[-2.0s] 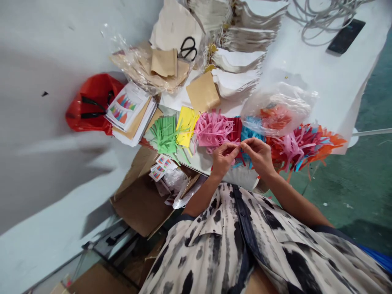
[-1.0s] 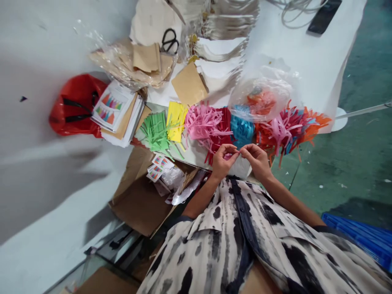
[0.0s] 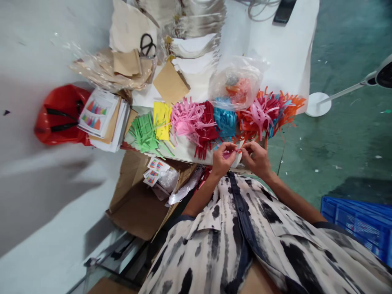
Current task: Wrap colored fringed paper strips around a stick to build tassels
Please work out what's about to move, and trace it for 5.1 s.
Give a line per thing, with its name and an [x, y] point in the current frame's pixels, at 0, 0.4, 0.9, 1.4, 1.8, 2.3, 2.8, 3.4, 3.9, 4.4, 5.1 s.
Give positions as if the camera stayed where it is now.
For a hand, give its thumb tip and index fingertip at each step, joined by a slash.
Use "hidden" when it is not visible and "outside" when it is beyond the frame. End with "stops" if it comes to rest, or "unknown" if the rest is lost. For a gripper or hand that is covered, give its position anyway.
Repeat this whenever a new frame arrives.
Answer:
pink paper tassel: [229, 154] [238, 161] [241, 161] [272, 95] [264, 112] stops
left hand: [239, 150]/[237, 148] [248, 155]/[244, 158] [247, 156]/[245, 158] [224, 142]/[226, 141] [204, 140]/[205, 140] [189, 141]/[191, 142] [174, 142]/[176, 141] [173, 138]/[175, 136] [166, 154]/[168, 149] [171, 146]/[166, 139] [171, 146]/[168, 140]
right hand: [240, 149]/[242, 152] [247, 152]/[249, 156] [253, 145]/[252, 149] [271, 123]/[268, 120] [246, 135]/[245, 134] [206, 132]/[206, 135] [207, 132]/[207, 134] [174, 134]/[175, 134] [175, 138]/[177, 139] [169, 137]/[168, 138] [172, 137]/[175, 139]

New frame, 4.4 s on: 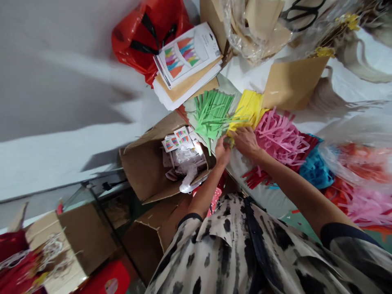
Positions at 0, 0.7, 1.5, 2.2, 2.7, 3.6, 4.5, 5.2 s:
yellow fringed paper sheet: [247, 113] [247, 113] [247, 113] [247, 116] [248, 116] [250, 119] [249, 134] [296, 209]
left hand: [227, 146]/[228, 135] [227, 145]/[227, 137] [229, 141]/[229, 135] [230, 141]/[229, 131] [232, 129]/[233, 127] [238, 130]/[237, 128] [232, 123]/[229, 126] [262, 182]/[266, 168]
right hand: [236, 139]/[231, 136] [237, 140]/[236, 142] [255, 260]/[253, 271] [239, 137]/[240, 140] [242, 134]/[243, 138] [248, 131]/[246, 135] [261, 157]/[259, 158] [316, 205]/[316, 201]

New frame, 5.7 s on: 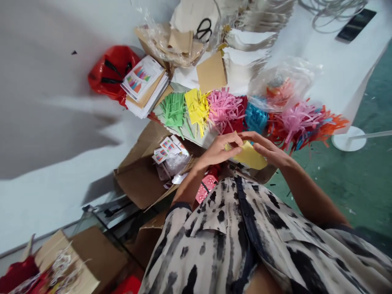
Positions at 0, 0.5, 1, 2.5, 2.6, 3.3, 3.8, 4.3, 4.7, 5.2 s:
yellow fringed paper sheet: [249, 155] [243, 161] [244, 153] [241, 152] [242, 152] [246, 152] [248, 151] [242, 152] [244, 155] [243, 157]
left hand: [243, 149]/[240, 149] [237, 149]/[236, 144] [236, 158]/[242, 153] [233, 149]/[231, 143] [236, 153]/[239, 147] [240, 163]/[246, 157] [240, 163]/[244, 156] [230, 159]/[231, 155] [238, 161]/[241, 159] [231, 168]/[237, 161]
right hand: [252, 145]/[242, 140] [251, 152]/[256, 150] [254, 148]/[254, 145] [250, 150]/[252, 152] [249, 150]/[252, 152] [252, 164]/[245, 159] [252, 163]/[247, 159] [247, 160]/[245, 159] [246, 161]/[245, 160] [245, 167]/[244, 164]

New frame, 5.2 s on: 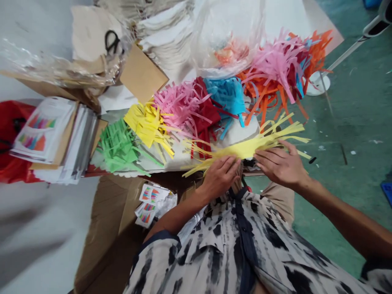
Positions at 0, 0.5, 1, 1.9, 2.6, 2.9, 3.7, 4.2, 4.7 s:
yellow fringed paper sheet: [245, 149] [240, 158] [239, 159] [249, 159] [244, 161] [242, 163] [241, 164] [239, 163] [239, 160]
left hand: [239, 175]/[241, 160] [226, 170]/[230, 166] [225, 161]/[222, 163] [234, 162]/[240, 164] [238, 172]/[241, 166] [232, 170]/[232, 165] [229, 170]/[230, 168] [229, 166]/[227, 167] [228, 166]/[225, 166]
right hand: [257, 161]/[253, 158] [252, 168]/[248, 166] [254, 161]/[256, 161] [271, 159]/[264, 151] [250, 169]/[246, 164] [255, 169]/[251, 168] [255, 169]/[253, 168] [252, 166]/[252, 164] [253, 162]/[250, 163]

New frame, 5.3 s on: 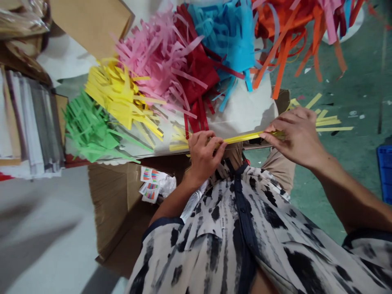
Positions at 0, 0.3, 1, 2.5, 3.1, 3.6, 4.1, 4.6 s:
yellow fringed paper sheet: [242, 138] [241, 138] [233, 140] [241, 141] [241, 141] [251, 140] [240, 150] [243, 139]
left hand: [225, 142]/[221, 144] [224, 140]/[219, 144] [210, 147]/[218, 140] [228, 141]/[225, 143] [225, 141]/[221, 144] [227, 144]/[241, 140] [229, 155]/[235, 152] [237, 142]/[242, 136]
right hand: [261, 135]/[266, 134] [257, 130]/[268, 133] [261, 142]/[254, 139] [256, 141]/[257, 140] [255, 138]/[259, 138] [280, 135]/[276, 128] [252, 152]/[247, 153] [253, 139]/[242, 136]

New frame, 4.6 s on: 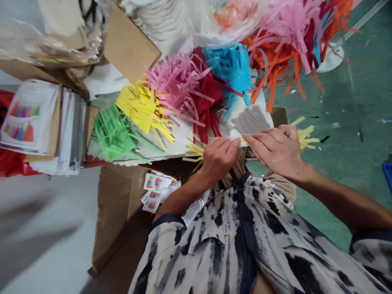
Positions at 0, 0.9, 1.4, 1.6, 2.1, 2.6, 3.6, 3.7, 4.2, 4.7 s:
yellow fringed paper sheet: [243, 143] [224, 150] [214, 142] [213, 145] [204, 151] [208, 155] [211, 154] stops
left hand: [239, 145]/[242, 141] [226, 141]/[223, 142] [214, 126]/[213, 132] [214, 132]/[211, 137] [199, 136]/[202, 139] [206, 146]/[207, 147] [216, 157]/[219, 155] [216, 158]/[221, 156] [217, 159]/[221, 159] [224, 156]/[221, 150]
right hand: [252, 144]/[243, 141] [218, 131]/[218, 130] [211, 67]/[214, 74] unknown

